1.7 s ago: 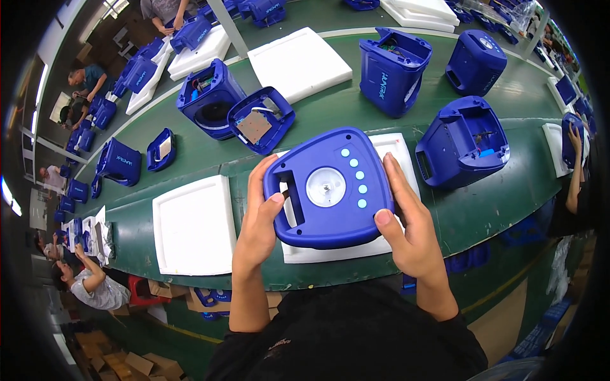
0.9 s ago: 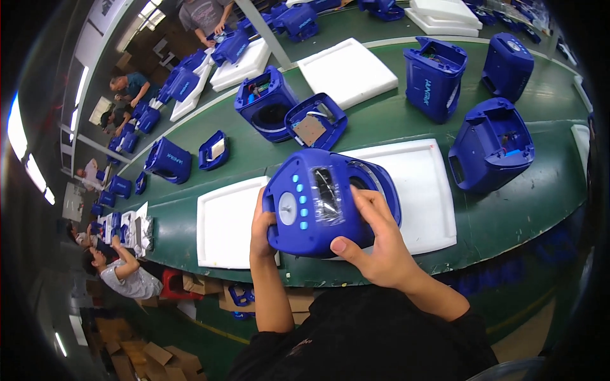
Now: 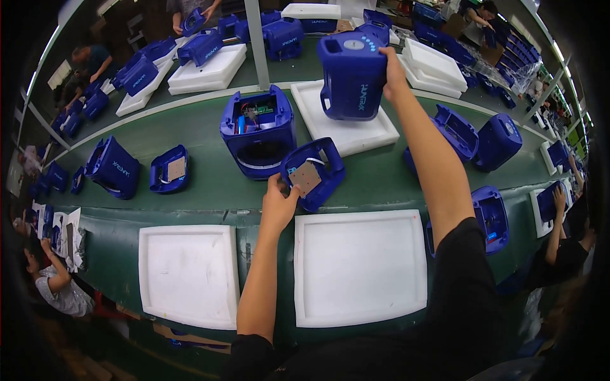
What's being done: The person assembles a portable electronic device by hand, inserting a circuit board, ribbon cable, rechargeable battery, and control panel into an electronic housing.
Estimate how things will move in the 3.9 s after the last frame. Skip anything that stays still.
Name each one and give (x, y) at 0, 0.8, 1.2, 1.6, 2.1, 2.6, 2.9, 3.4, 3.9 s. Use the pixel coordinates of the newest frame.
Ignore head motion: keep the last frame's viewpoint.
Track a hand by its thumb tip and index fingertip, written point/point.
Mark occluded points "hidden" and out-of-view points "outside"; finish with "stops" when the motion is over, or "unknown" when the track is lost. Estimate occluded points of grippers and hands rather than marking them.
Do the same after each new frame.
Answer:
assembled blue speaker: (353, 76) (347, 119) stops
blue control panel cover: (313, 174) (269, 227) (244, 314) (254, 376) (278, 362) (292, 326) (289, 364) outside (287, 374)
blue speaker housing: (452, 135) (426, 151) (354, 255) (316, 326) (333, 308) (333, 308) (333, 308) (333, 308) (346, 278)
left hand: (293, 186)/(275, 174) (249, 248)/(236, 228) (230, 303)/(230, 281) (242, 351)/(249, 346) (247, 339)/(261, 311) (264, 351)/(247, 318) (254, 345)/(245, 323) (275, 370)/(263, 356) (277, 340)/(272, 327)
right hand: (377, 47)/(370, 57) (437, 139)/(434, 106) (380, 255)/(365, 214) (334, 342)/(325, 321) (308, 374)/(314, 350) (325, 375)/(345, 341) (345, 359)/(310, 346) (344, 358)/(324, 340) (340, 311)/(345, 290)

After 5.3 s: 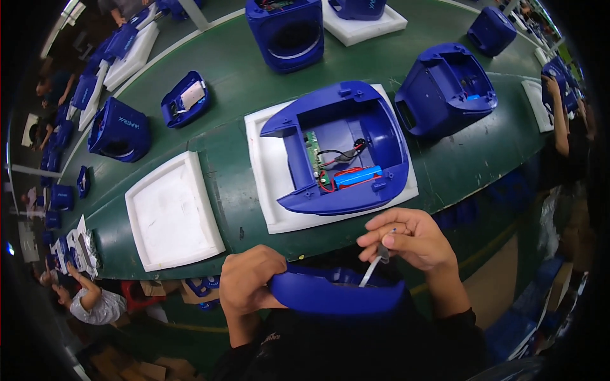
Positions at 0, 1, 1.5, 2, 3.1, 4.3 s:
blue control panel cover: (336, 291) (339, 273) (346, 264) (360, 224) (371, 216) (373, 213)
left hand: (309, 290)/(281, 269) (306, 275)/(281, 250) (309, 263)/(282, 236) (324, 244)/(305, 209) (341, 235)/(313, 200) (350, 232)/(313, 203)
right hand: (384, 236)/(366, 220) (406, 234)/(403, 220) (399, 223)/(397, 211) (338, 145)/(343, 146) (348, 145)/(354, 149) (337, 146)/(350, 151)

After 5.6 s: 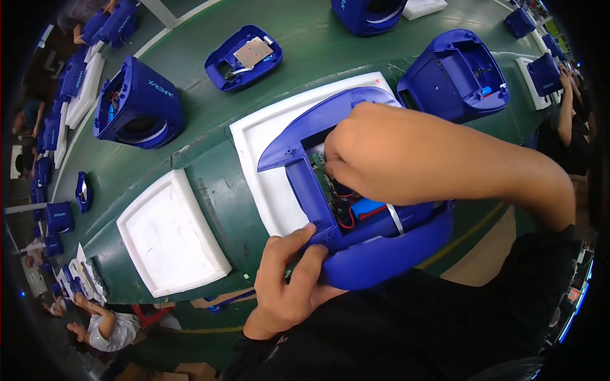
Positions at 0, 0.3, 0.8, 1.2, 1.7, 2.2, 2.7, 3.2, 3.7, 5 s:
blue control panel cover: (384, 252) (358, 225) (340, 185) (325, 180) (228, 224) (196, 258) (191, 266) (101, 275) (78, 169) (65, 155)
blue speaker housing: (334, 167) (334, 167) (320, 170) (309, 173) (295, 176) (276, 191) (264, 200) (118, 208) (110, 157) (94, 165)
blue control panel cover: (243, 58) (243, 58) (243, 58) (243, 58) (243, 58) (243, 58) (243, 58) (243, 58) (243, 58) (280, 40)
blue speaker housing: (369, 14) (369, 14) (369, 14) (369, 14) (369, 14) (369, 14) (369, 14) (369, 14) (369, 14) (452, 28)
left hand: (358, 270)/(318, 242) (310, 248)/(269, 218) (239, 158)/(228, 139) (226, 156)/(216, 140) (185, 198)/(185, 168) (180, 224)/(178, 194) (184, 237)/(176, 205) (102, 262)/(89, 241) (80, 173)/(80, 159) (268, 66)/(274, 55)
right hand: (358, 173)/(366, 165) (511, 201)/(476, 138) (388, 179)/(377, 106) (364, 157)/(352, 100) (277, 258)/(286, 147) (225, 295)/(237, 186) (230, 295)/(236, 202) (137, 268)/(121, 194) (98, 176)/(104, 141) (461, 44)/(472, 28)

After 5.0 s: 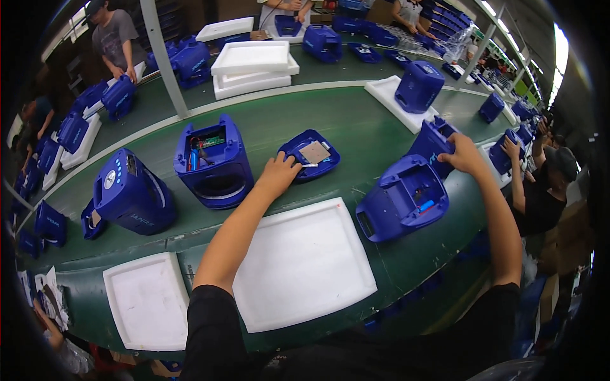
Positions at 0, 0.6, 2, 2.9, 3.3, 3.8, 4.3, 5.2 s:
blue control panel cover: (309, 156) (281, 235) outside outside outside outside (267, 380) (292, 380)
blue speaker housing: (434, 145) (454, 180) stops
blue speaker housing: (213, 162) (213, 162) (281, 270) (287, 269) stops
left hand: (290, 174)/(296, 165) (275, 266)/(278, 247) (220, 331)/(211, 337) (226, 357)/(209, 354) (225, 355)/(209, 353) (224, 367)/(212, 356) (236, 372)/(230, 355) outside/(275, 370)
right hand: (440, 158)/(449, 142) (457, 175)/(459, 162) (323, 305)/(308, 287) (257, 349)/(242, 345) (257, 352)/(236, 335) (259, 367)/(252, 362) (291, 365)/(277, 356) (285, 348)/(269, 339)

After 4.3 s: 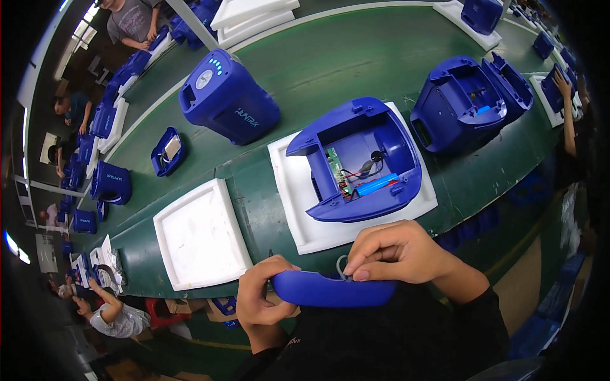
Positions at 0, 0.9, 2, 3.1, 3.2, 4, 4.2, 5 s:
blue control panel cover: (334, 289) (356, 297) (348, 293) (385, 225) stops
left hand: (295, 293)/(290, 270) (328, 314)/(338, 288) (317, 305)/(324, 282) (347, 239)/(320, 208) stops
right hand: (359, 276)/(343, 265) (350, 263)/(332, 255) (371, 242)/(360, 235) (355, 166)/(361, 172) (356, 167)/(362, 173) (360, 159)/(366, 165) stops

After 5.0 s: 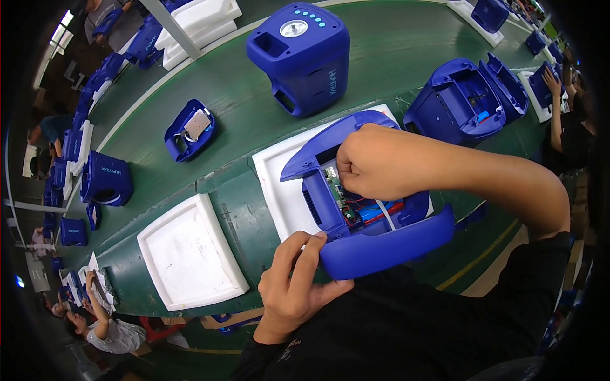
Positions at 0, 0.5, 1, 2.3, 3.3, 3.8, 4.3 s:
blue control panel cover: (387, 246) (387, 247) (388, 251) (336, 185) (215, 240) (297, 207) (279, 104)
blue speaker housing: (351, 182) (351, 182) (351, 182) hidden (295, 218) (317, 263) (300, 181)
left hand: (346, 260)/(319, 237) (346, 261)/(320, 237) (347, 262)/(321, 237) (269, 177)/(256, 159) (200, 226)/(204, 204) (214, 180)/(222, 165) (201, 147)/(197, 132)
right hand: (356, 180)/(360, 182) (352, 182)/(361, 185) (353, 179)/(365, 183) (404, 179)/(388, 138) (265, 318)/(260, 235) (349, 230)/(350, 175) (371, 112)/(338, 84)

